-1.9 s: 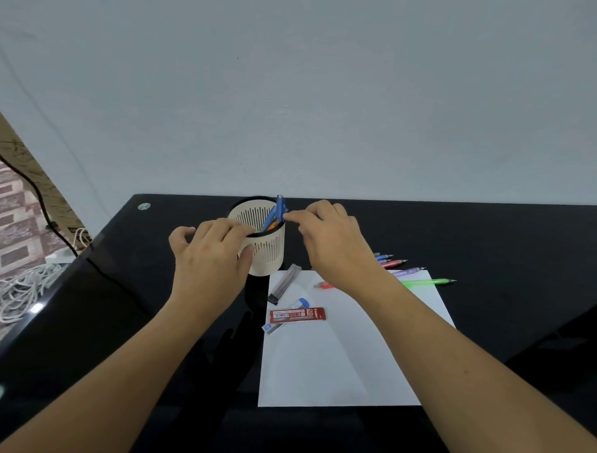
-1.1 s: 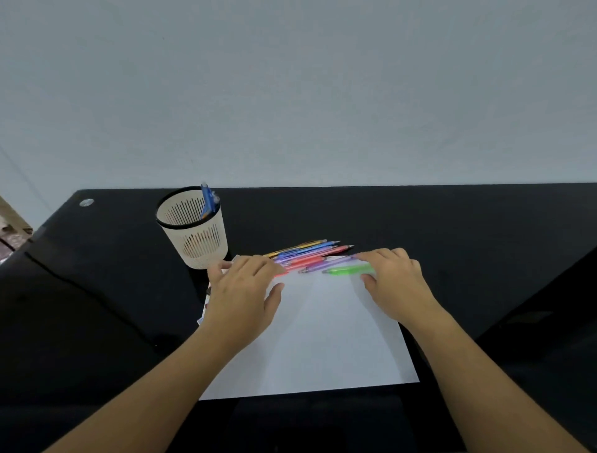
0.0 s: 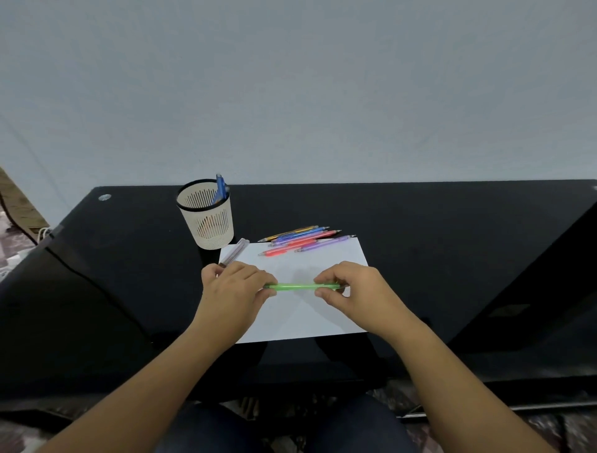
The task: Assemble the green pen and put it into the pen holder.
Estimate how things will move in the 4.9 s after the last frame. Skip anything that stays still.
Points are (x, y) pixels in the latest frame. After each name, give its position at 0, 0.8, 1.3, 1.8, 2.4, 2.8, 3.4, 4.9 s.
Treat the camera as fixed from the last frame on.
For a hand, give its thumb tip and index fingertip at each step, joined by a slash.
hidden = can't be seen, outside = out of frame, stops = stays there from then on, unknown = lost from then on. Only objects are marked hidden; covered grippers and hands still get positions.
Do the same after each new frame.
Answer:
green mechanical pen: (302, 287) (321, 276) (308, 279) (293, 282) (292, 283) (282, 283) (288, 285) (310, 291)
small gray pen cap: hidden (372, 273) hidden hidden hidden hidden hidden (325, 298)
tiny pen eraser plug: hidden hidden hidden hidden hidden (313, 283) (321, 285) (330, 306)
left hand: (269, 293)/(272, 285) (263, 289)/(263, 274) (271, 288)/(272, 282) (264, 287)/(263, 280) (272, 289)/(276, 284) (261, 286)/(268, 283) (271, 287)/(277, 282) (300, 285)/(300, 280)
right hand: (317, 290)/(313, 281) (330, 280)/(301, 256) (322, 283)/(297, 264) (316, 279)/(306, 262) (319, 279)/(310, 268) (339, 280)/(331, 278) (324, 283)/(322, 274) (327, 291)/(320, 279)

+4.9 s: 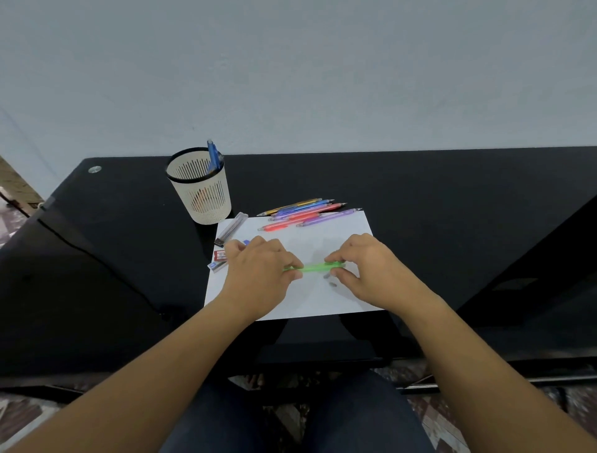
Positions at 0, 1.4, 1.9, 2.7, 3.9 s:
green mechanical pen: (312, 268) (303, 288) stops
red lead refill case: (229, 254) (229, 254) (229, 254) (238, 252) (299, 269)
left hand: (301, 262)/(301, 256) (287, 289)/(283, 269) (244, 272)/(240, 255) (239, 249)/(240, 240) (286, 283)/(288, 264)
right hand: (330, 268)/(323, 256) (334, 297)/(332, 276) (288, 276)/(291, 262) (254, 250)/(256, 238) (317, 270)/(308, 246)

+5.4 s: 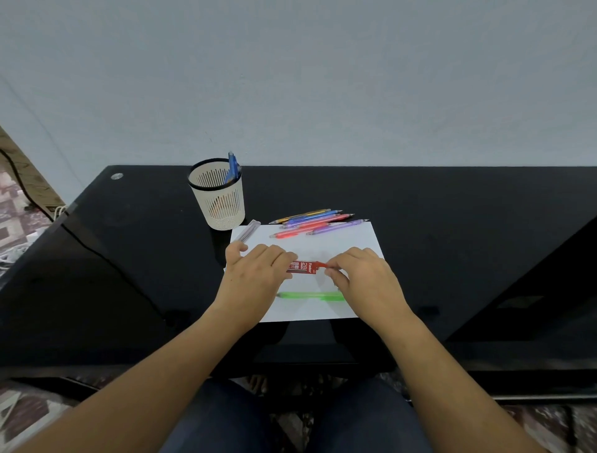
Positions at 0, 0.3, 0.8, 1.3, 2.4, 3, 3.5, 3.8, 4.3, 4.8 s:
red lead refill case: (297, 267) (296, 265) (296, 265) (297, 266) (299, 264) (297, 262) (292, 260) (287, 260) (263, 256) (282, 267)
thin pencil lead: hidden hidden hidden hidden hidden hidden (317, 268) (316, 268) (321, 259) (326, 251)
left hand: (283, 285)/(288, 260) (281, 278)/(287, 256) (267, 279)/(296, 235) (267, 274)/(296, 234) (274, 259)/(300, 230) (272, 263)/(290, 238) (272, 271)/(283, 249) (266, 278)/(276, 253) (262, 260)/(256, 248) (271, 270)/(280, 250)
right hand: (325, 264)/(325, 257) (323, 266)/(322, 257) (319, 269)/(319, 258) (320, 270)/(317, 262) (321, 269)/(319, 261) (320, 266)/(318, 258) (320, 271)/(323, 261) (327, 266)/(327, 264) (341, 260)/(339, 260) (343, 253)/(342, 253)

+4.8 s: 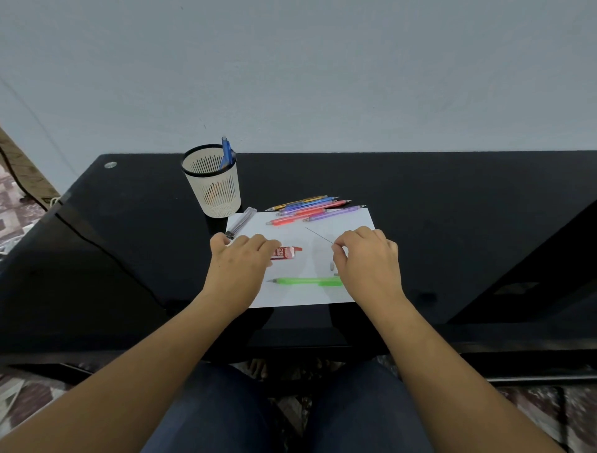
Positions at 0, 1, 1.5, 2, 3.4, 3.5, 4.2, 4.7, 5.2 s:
green mechanical pen: (307, 280) (307, 280) (307, 280) (307, 280) (285, 246) (281, 242) (272, 230) (270, 235) (258, 219)
red lead refill case: (278, 253) (299, 254) (248, 240) (231, 239) hidden hidden hidden hidden hidden
thin pencil lead: (322, 236) (311, 235) (313, 232) (313, 237) (337, 242) (335, 237) (321, 220) (324, 227) (325, 225)
left hand: (267, 256)/(276, 237) (291, 254)/(295, 234) (243, 250)/(237, 251) (241, 249)/(225, 249) (281, 241)/(281, 237) (277, 238)/(276, 233) (262, 235)/(269, 226) (261, 243)/(270, 232) (257, 227)/(258, 215)
right hand: (339, 238)/(338, 238) (324, 233)/(323, 238) (336, 231)/(335, 240) (332, 233)/(332, 239) (357, 242)/(354, 242) (355, 240)/(353, 239) (337, 226)/(336, 221) (340, 236)/(340, 229) (343, 235)/(342, 232)

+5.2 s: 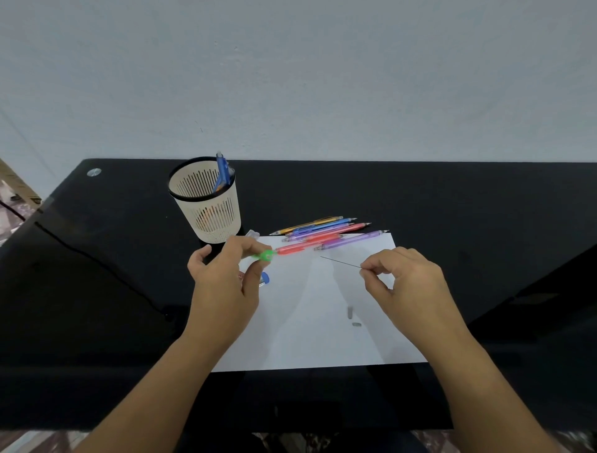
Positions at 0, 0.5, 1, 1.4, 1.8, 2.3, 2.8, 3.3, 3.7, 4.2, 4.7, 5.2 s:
green mechanical pen: (260, 256) (271, 259) (276, 265) (277, 268) (275, 268) (278, 274) (278, 276) (277, 276) (278, 277) (283, 281) (288, 282) (279, 278)
thin pencil lead: (342, 262) (340, 263) (333, 268) (332, 272) (332, 272) (330, 278) (331, 279) (330, 282) (330, 281) (331, 283) (336, 284) (324, 265)
left hand: (259, 264)/(260, 253) (259, 268)/(267, 254) (257, 274)/(269, 259) (263, 271)/(271, 264) (261, 275)/(270, 264) (265, 275)/(274, 269) (266, 281)/(275, 270) (266, 280)/(275, 271) (266, 282)/(275, 271) (266, 282)/(281, 274) (277, 283)/(286, 275) (268, 284)/(272, 274)
right hand: (365, 276)/(364, 273) (365, 276)/(362, 273) (358, 280)/(356, 275) (357, 284)/(354, 279) (357, 283)/(355, 278) (356, 288)/(351, 282) (357, 289)/(352, 286) (356, 291)/(351, 287) (355, 289)/(352, 286) (354, 290)/(350, 289) (345, 292)/(343, 271) (353, 301)/(352, 284)

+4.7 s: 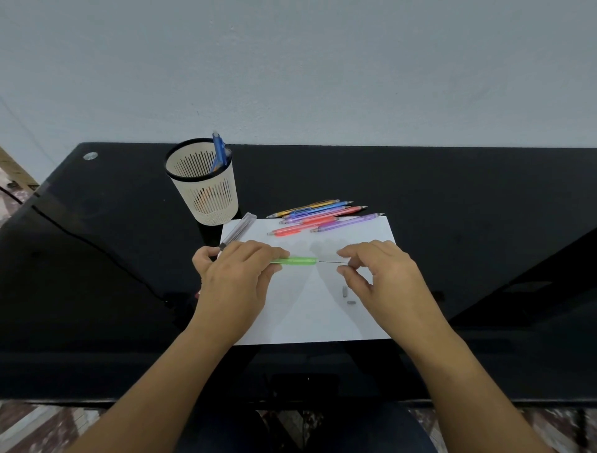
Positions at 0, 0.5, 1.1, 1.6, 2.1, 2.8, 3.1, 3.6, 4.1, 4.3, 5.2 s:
green mechanical pen: (285, 261) (276, 257) (288, 263) (288, 268) (289, 275) (289, 276) (288, 276) (292, 278) (288, 272) (285, 272) (283, 277)
thin pencil lead: (331, 262) (320, 244) (325, 258) hidden hidden hidden hidden hidden hidden hidden hidden
small gray pen cap: (344, 291) (344, 291) (344, 291) (344, 291) (344, 291) (344, 291) (344, 291) (344, 291) (344, 291) (344, 291) (325, 276)
tiny pen eraser plug: (352, 303) (352, 303) (352, 303) (352, 303) (340, 290) (324, 273) (323, 272) (322, 279) (321, 270) (317, 272) (315, 275)
left hand: (274, 262)/(282, 254) (265, 263)/(269, 253) (279, 266)/(284, 256) (275, 272)/(283, 262) (275, 280)/(284, 271) (273, 280)/(282, 271) (274, 282)/(282, 272) (270, 282)/(284, 274) (272, 276)/(282, 270) (268, 278)/(277, 271) (266, 281)/(275, 273)
right hand: (340, 270)/(338, 250) (347, 279)/(347, 263) (335, 273)/(333, 252) (362, 295)/(357, 278) (360, 308)/(352, 307) (336, 278)/(334, 272) (335, 279)/(332, 274) (336, 291)/(331, 280) (345, 291)/(335, 273) (363, 277)/(341, 261) (333, 274)/(329, 268)

